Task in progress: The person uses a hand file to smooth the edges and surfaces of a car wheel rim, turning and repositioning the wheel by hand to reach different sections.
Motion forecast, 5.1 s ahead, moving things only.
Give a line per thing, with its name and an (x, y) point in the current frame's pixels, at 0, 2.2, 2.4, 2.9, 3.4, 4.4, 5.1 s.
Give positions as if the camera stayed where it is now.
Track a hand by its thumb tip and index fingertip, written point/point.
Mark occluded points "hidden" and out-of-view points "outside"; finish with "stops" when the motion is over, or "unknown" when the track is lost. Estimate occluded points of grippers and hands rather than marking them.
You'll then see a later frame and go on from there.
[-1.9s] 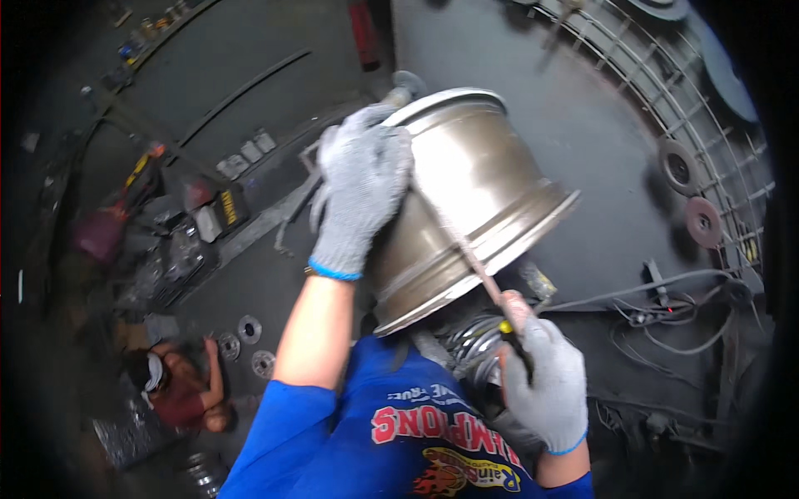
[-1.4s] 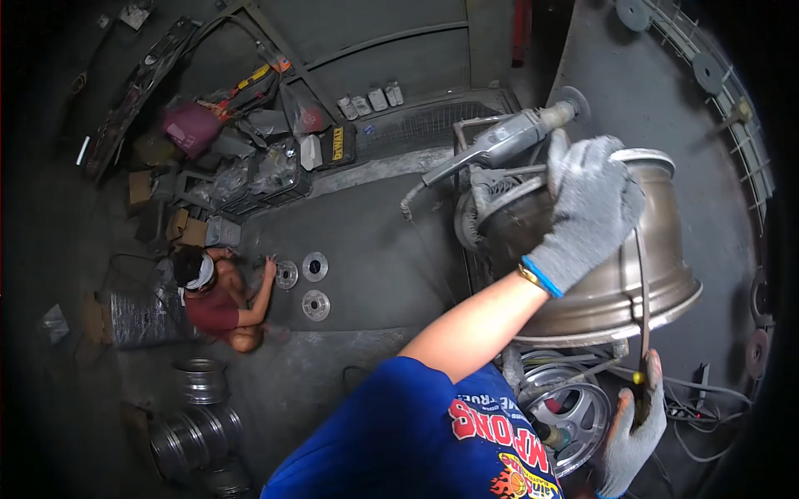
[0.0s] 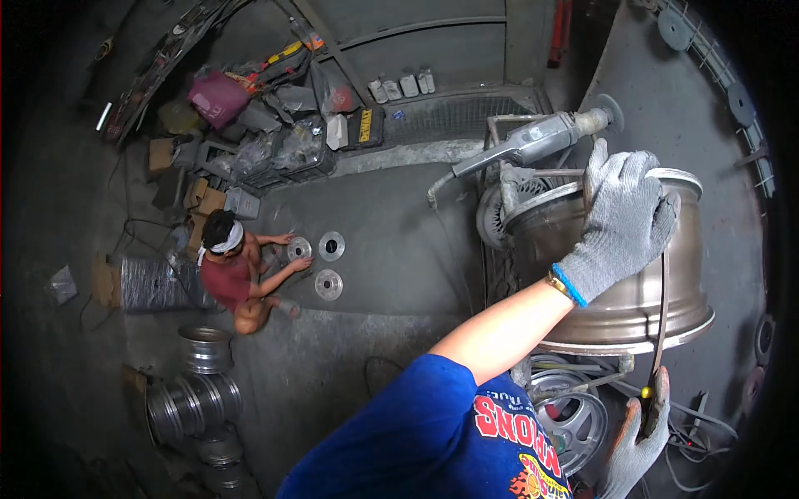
long metal hand file with black and yellow handle: (663, 318) (645, 321) (648, 324) (635, 330) (624, 386) (634, 308) (634, 319)
left hand: (669, 208)/(656, 196) (658, 220)/(652, 183) (657, 211)/(646, 195) (654, 205)/(638, 188) (652, 289)/(650, 282) (638, 183)/(633, 170) (641, 204)/(635, 189)
right hand: (636, 402)/(658, 371) (615, 419)/(641, 391) (614, 412)/(641, 385) (599, 415)/(632, 383) (578, 466)/(607, 445) (599, 408)/(627, 371) (601, 418)/(629, 384)

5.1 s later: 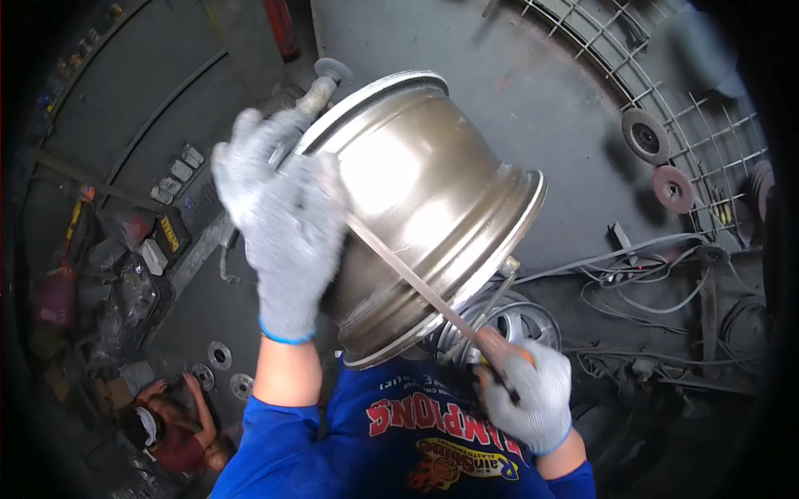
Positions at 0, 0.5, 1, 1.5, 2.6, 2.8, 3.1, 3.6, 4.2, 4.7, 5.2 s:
long metal hand file with black and yellow handle: (419, 287) (473, 348) (424, 290) (446, 294) (434, 307) (424, 299) (437, 298) (479, 333) (463, 321) (435, 296) (417, 282)
left hand: (336, 172)/(322, 162) (406, 250)/(393, 246) (321, 156)/(307, 144) (351, 209)/(349, 176) (335, 206)/(335, 186) (324, 207)/(327, 186) (338, 209)/(329, 189) (413, 253)/(393, 238) (383, 233)/(363, 234) (348, 201)/(327, 203) (328, 187)/(310, 189)
right hand: (486, 373)/(481, 335) (519, 420)/(521, 393) (492, 372)/(491, 324) (510, 379)/(515, 338) (500, 397)/(504, 344) (497, 403)/(490, 348) (507, 385)/(494, 347) (535, 416)/(531, 385) (524, 411)/(521, 379) (505, 389)/(493, 353) (497, 384)/(484, 347)

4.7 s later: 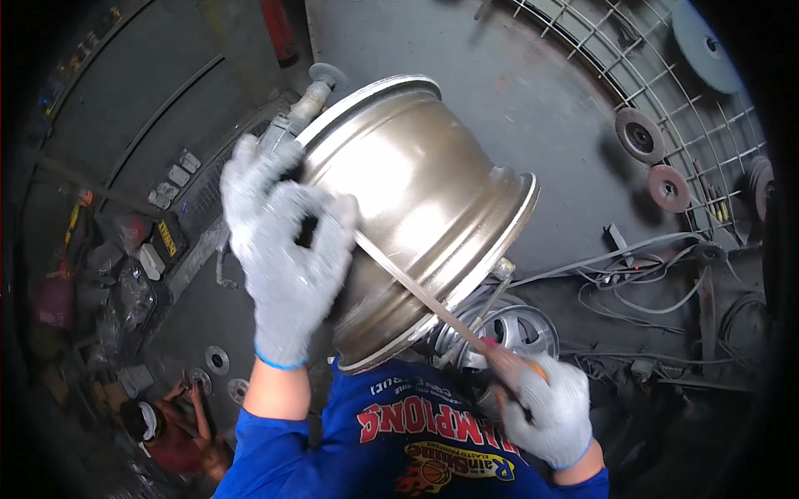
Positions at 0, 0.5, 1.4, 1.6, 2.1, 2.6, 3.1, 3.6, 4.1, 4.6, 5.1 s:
long metal hand file with black and yellow handle: (431, 303) (412, 289) (450, 324) (418, 285) (411, 280) (420, 288) (435, 295) (448, 317) (459, 337) (475, 347) (467, 341)
left hand: (343, 208)/(322, 209) (323, 193)/(305, 196) (370, 223)/(348, 223) (323, 176)/(304, 181) (322, 182)/(302, 184) (334, 190)/(315, 196) (345, 187)/(325, 195) (358, 211)/(341, 215) (367, 230)/(361, 234) (389, 238)/(384, 237) (381, 233)/(374, 233)
right hand: (502, 395)/(490, 360) (494, 390)/(480, 354) (508, 405)/(500, 373) (481, 378)/(470, 343) (492, 383)/(476, 343) (492, 383)/(481, 348) (497, 389)/(490, 352) (512, 406)/(507, 370) (526, 422)/(524, 390) (528, 427)/(527, 399) (522, 422)/(520, 394)

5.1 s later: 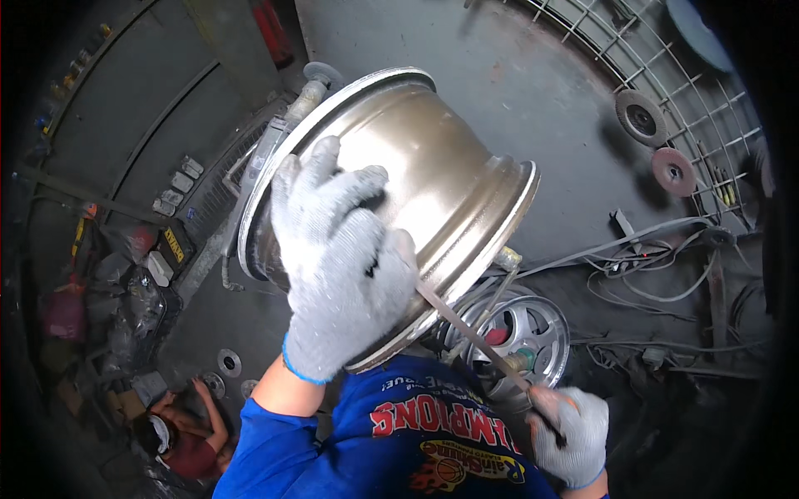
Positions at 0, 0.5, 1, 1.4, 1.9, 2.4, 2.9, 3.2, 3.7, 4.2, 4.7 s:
long metal hand file with black and yellow handle: (469, 334) (465, 325) (455, 308) (427, 281) (442, 294) (448, 309) (462, 323) (457, 316) (440, 291) (428, 283) (437, 283)
left hand: (378, 227)/(371, 228) (377, 221)/(368, 211) (361, 202)/(349, 194) (322, 175)/(310, 177) (336, 190)/(324, 186) (349, 210)/(341, 206) (363, 221)/(352, 216) (350, 210)/(340, 203) (331, 189)/(319, 190) (313, 177)/(305, 176) (322, 174)/(312, 178)
right hand: (529, 416)/(527, 388) (527, 417)/(524, 388) (517, 402)/(511, 371) (503, 386)/(497, 352) (512, 390)/(506, 358) (522, 392)/(514, 362) (530, 399)/(524, 371) (525, 395)/(515, 362) (517, 379)/(506, 343) (498, 372)/(485, 335) (506, 372)/(496, 333)

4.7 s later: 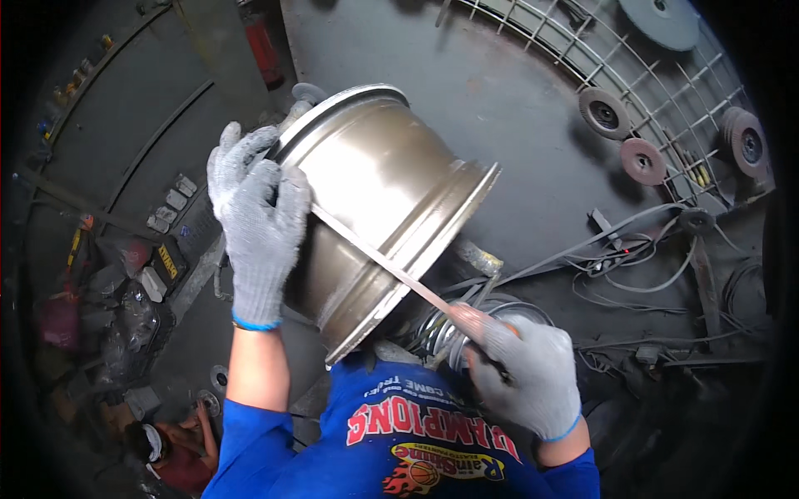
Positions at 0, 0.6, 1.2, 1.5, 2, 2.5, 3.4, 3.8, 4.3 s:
long metal hand file with black and yellow handle: (399, 274) (386, 264) (392, 273) (438, 331) (442, 335) (431, 317) (410, 276) (427, 317) (437, 333)
left hand: (295, 183)/(286, 187) (272, 175)/(268, 178) (286, 184)/(276, 192) (345, 235)/(331, 240) (352, 243)/(338, 251) (334, 227)/(322, 236) (314, 187)/(303, 193) (336, 219)/(327, 217) (348, 240)/(340, 233)
right hand: (478, 361)/(461, 321) (460, 342)/(445, 300) (473, 361)/(455, 320) (522, 407)/(509, 379) (518, 413)/(511, 381) (511, 396)/(501, 360) (486, 367)/(474, 332) (506, 406)/(499, 377) (517, 410)/(512, 385)

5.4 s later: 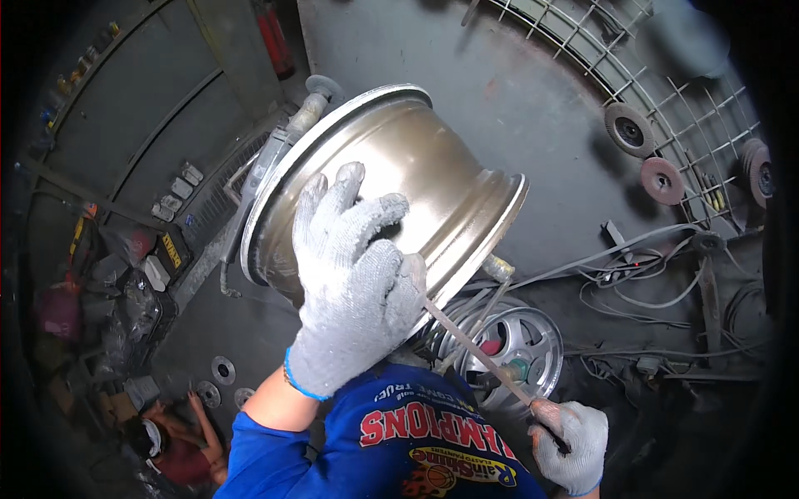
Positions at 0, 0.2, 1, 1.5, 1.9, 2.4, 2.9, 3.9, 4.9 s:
long metal hand file with black and yellow handle: (474, 351) (434, 295) (469, 351) (453, 331) (432, 282) (430, 291) (432, 300) (446, 319) (427, 294)
left hand: (398, 255)/(390, 251) (344, 193)/(336, 187) (396, 242)/(392, 232) (382, 218)/(372, 217) (342, 153)/(337, 147) (344, 166)/(337, 157) (335, 180)/(330, 173) (361, 202)/(356, 198) (331, 188)/(320, 183)
right hand: (532, 430)/(533, 402) (498, 392)/(491, 352) (520, 436)/(518, 412) (502, 424)/(499, 389) (478, 377)/(475, 340) (483, 382)/(480, 344) (487, 392)/(484, 355) (501, 403)/(496, 371) (496, 381)/(486, 344)

